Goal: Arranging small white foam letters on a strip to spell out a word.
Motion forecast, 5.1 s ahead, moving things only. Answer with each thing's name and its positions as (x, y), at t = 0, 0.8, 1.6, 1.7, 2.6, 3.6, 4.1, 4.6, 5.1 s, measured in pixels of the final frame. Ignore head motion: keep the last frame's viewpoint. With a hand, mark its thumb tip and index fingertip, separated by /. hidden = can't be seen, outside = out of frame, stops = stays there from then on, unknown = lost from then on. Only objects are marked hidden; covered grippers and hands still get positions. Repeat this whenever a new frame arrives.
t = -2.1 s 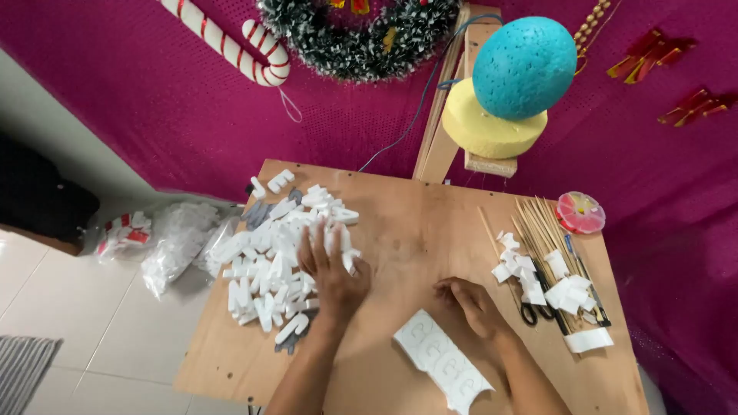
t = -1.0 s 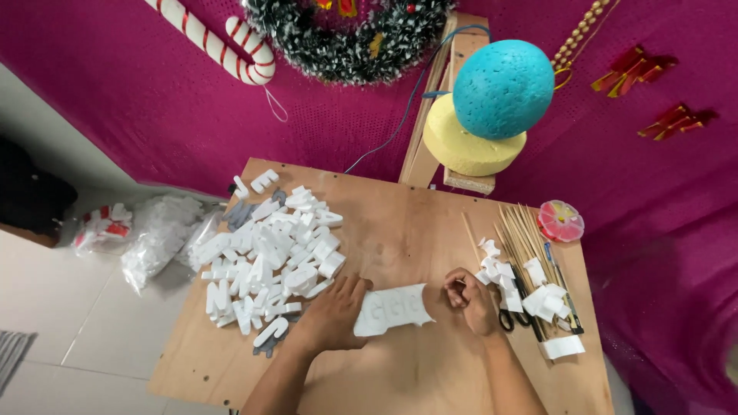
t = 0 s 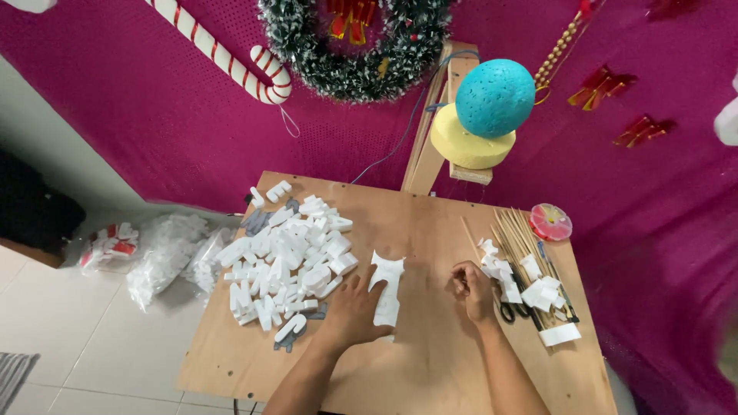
white foam strip with traced letters: (386, 292) (391, 271) (401, 265) (401, 264) (403, 269) stops
left hand: (391, 332)/(381, 288) (397, 311)/(389, 261) (410, 303)/(397, 255) (412, 303)/(398, 254) (409, 309)/(400, 261) (406, 310)/(403, 266) stops
right hand: (469, 267)/(452, 276) (458, 268)/(447, 283) (414, 290)/(423, 275) (412, 293)/(420, 274) (410, 307)/(414, 277) stops

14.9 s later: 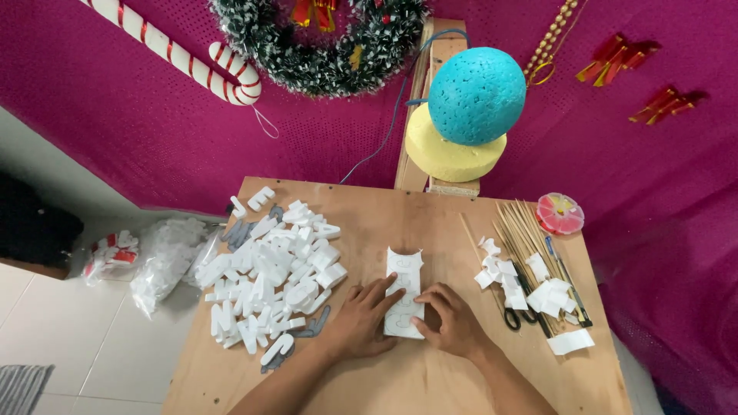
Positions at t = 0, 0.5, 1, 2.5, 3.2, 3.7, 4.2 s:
right hand: (413, 319)/(418, 303) (415, 314)/(419, 299) (415, 311)/(417, 293) (414, 322)/(420, 295) (404, 338)/(411, 307) (405, 337)/(411, 309) (445, 278)/(441, 278)

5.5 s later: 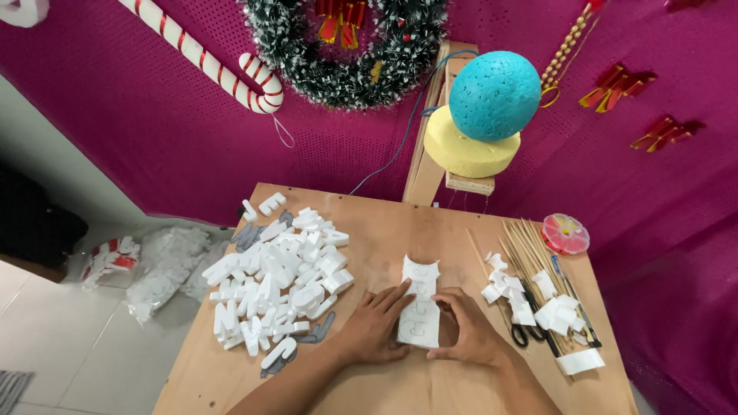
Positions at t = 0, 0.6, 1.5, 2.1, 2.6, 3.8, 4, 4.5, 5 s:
right hand: (426, 359)/(431, 300) (423, 351)/(430, 301) (424, 348)/(430, 299) (424, 347)/(431, 298) stops

